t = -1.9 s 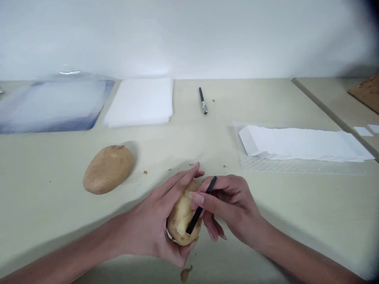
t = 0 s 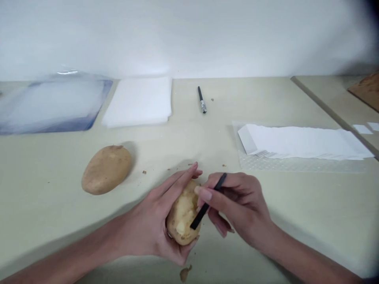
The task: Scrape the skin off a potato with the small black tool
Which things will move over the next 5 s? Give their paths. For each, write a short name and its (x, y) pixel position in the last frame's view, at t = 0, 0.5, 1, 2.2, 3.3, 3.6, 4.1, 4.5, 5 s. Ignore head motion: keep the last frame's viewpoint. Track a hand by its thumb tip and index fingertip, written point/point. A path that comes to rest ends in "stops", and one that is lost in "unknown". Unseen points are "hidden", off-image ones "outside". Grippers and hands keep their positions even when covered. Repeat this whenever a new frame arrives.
partly peeled potato: (184, 213) (187, 213) (189, 227) (186, 215) (186, 218) (186, 218) (185, 217) stops
small flat black scraping tool: (208, 201) (224, 180) (240, 191) (218, 200) (209, 201) (210, 201) (209, 198) (206, 205) (210, 197)
left hand: (187, 236)/(196, 168) (203, 250)/(203, 184) (182, 218)/(189, 229) (192, 233)/(209, 179) (193, 236)/(210, 182) (192, 237)/(208, 183) (187, 237)/(205, 182) (189, 238)/(207, 181) (188, 236)/(202, 179)
right hand: (200, 196)/(205, 212) (219, 167)/(219, 182) (238, 176)/(230, 191) (209, 193)/(212, 208) (200, 195)/(204, 207) (200, 193)/(203, 205) (202, 187)/(202, 200) (199, 195)/(201, 208) (207, 186)/(207, 200)

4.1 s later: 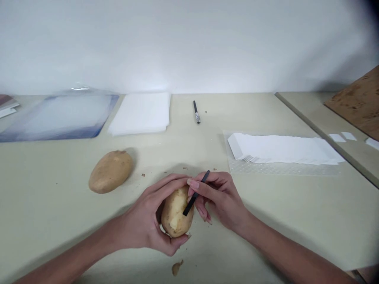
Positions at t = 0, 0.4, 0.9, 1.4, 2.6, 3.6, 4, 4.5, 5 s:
right hand: (191, 183)/(191, 196) (188, 189)/(190, 203) (195, 183)/(195, 195) (192, 183)/(194, 198) (194, 184)/(196, 198) (190, 187)/(196, 207) (195, 185)/(198, 202) (191, 188)/(196, 206) (191, 189)/(196, 208)

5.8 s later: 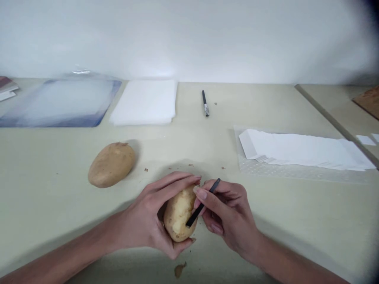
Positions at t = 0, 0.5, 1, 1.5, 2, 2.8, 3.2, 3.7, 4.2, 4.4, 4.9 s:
partly peeled potato: (181, 214) (181, 212) (182, 211) (181, 211) (183, 210) (183, 210) (183, 210) (183, 206) stops
small flat black scraping tool: (204, 203) (201, 206) (210, 197) (201, 212) (231, 185) (242, 172) (237, 163) (232, 165) (233, 167) (230, 169) (220, 182)
left hand: (185, 238)/(202, 181) (186, 234)/(200, 179) (186, 237)/(198, 178) (187, 236)/(198, 177) (198, 268)/(200, 186) (143, 205)/(139, 201) (175, 220)/(171, 204) (204, 206)/(201, 185) (165, 164)/(176, 169) (187, 218)/(171, 163) (190, 243)/(197, 179)
right hand: (198, 190)/(201, 209) (196, 195)/(200, 213) (205, 183)/(206, 201) (195, 204)/(199, 221) (230, 167)/(229, 187) (243, 155)/(234, 173) (238, 150)/(229, 164) (230, 154)/(225, 166) (230, 154)/(224, 168) (227, 157)/(221, 168) (218, 170)/(212, 184)

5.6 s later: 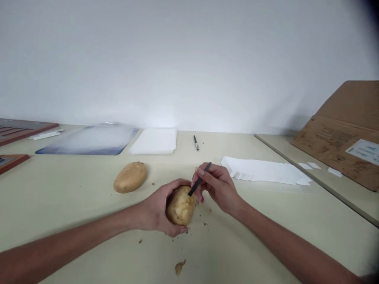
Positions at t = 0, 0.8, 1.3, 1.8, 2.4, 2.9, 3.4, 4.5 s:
partly peeled potato: (181, 206) (181, 208) (181, 207) (181, 207) (181, 208) (181, 209) (181, 210) (183, 217)
small flat black scraping tool: (200, 179) (196, 177) (196, 181) (196, 181) (196, 181) (196, 183) (196, 182) (190, 189)
left hand: (189, 234)/(195, 189) (180, 234)/(199, 186) (183, 232)/(200, 192) (185, 232)/(200, 191) (184, 231)/(197, 196) (183, 233)/(199, 195) (179, 232)/(200, 199) (186, 234)/(195, 210)
right hand: (199, 168)/(197, 181) (193, 172)/(193, 185) (191, 176)/(192, 189) (192, 175)/(193, 189) (190, 181)/(192, 189) (189, 182)/(193, 189) (190, 186)/(193, 189) (182, 195)/(190, 201)

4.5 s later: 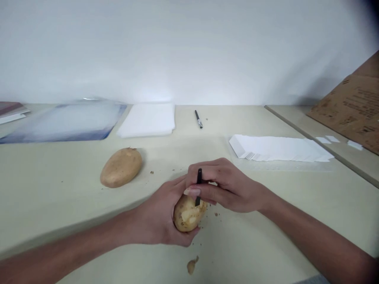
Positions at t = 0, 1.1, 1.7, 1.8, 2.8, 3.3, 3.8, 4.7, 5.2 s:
partly peeled potato: (189, 211) (188, 212) (188, 211) (188, 211) (187, 212) (187, 212) (189, 213) (187, 214) (188, 197)
small flat black scraping tool: (198, 187) (201, 189) (203, 190) (203, 189) (203, 189) (198, 188) (199, 193) (202, 196) (215, 152)
left hand: (195, 230)/(203, 204) (194, 227)/(207, 202) (189, 227)/(207, 202) (190, 227)/(206, 204) (189, 228)/(203, 198) (190, 229)/(185, 220) (190, 231)/(197, 208) (191, 232)/(203, 207) (209, 233)/(203, 176)
right hand: (189, 198)/(201, 203) (195, 201)/(201, 205) (197, 201)/(200, 208) (196, 199)/(202, 206) (193, 201)/(203, 210) (189, 200)/(206, 207) (189, 202)/(199, 214) (195, 214)/(198, 218) (213, 142)/(207, 159)

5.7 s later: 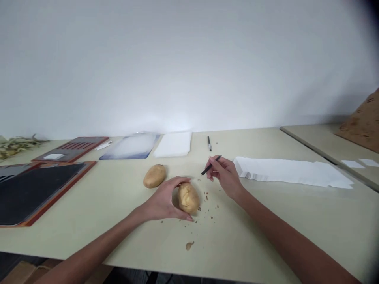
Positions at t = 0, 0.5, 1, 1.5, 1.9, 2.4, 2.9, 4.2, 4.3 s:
partly peeled potato: (188, 199) (194, 198) (195, 199) stops
small flat black scraping tool: (211, 165) (203, 183) (209, 181) (208, 181) stops
left hand: (191, 223)/(191, 181) (204, 217)/(202, 180) (202, 219)/(203, 178) (204, 218)/(204, 178) (203, 219)/(203, 179) (202, 219)/(202, 178) (203, 220)/(203, 178) (199, 222)/(202, 180) (199, 222)/(202, 179)
right hand: (210, 158)/(209, 168) (207, 183)/(201, 184) (208, 176)/(205, 185) (207, 177)/(205, 186) stops

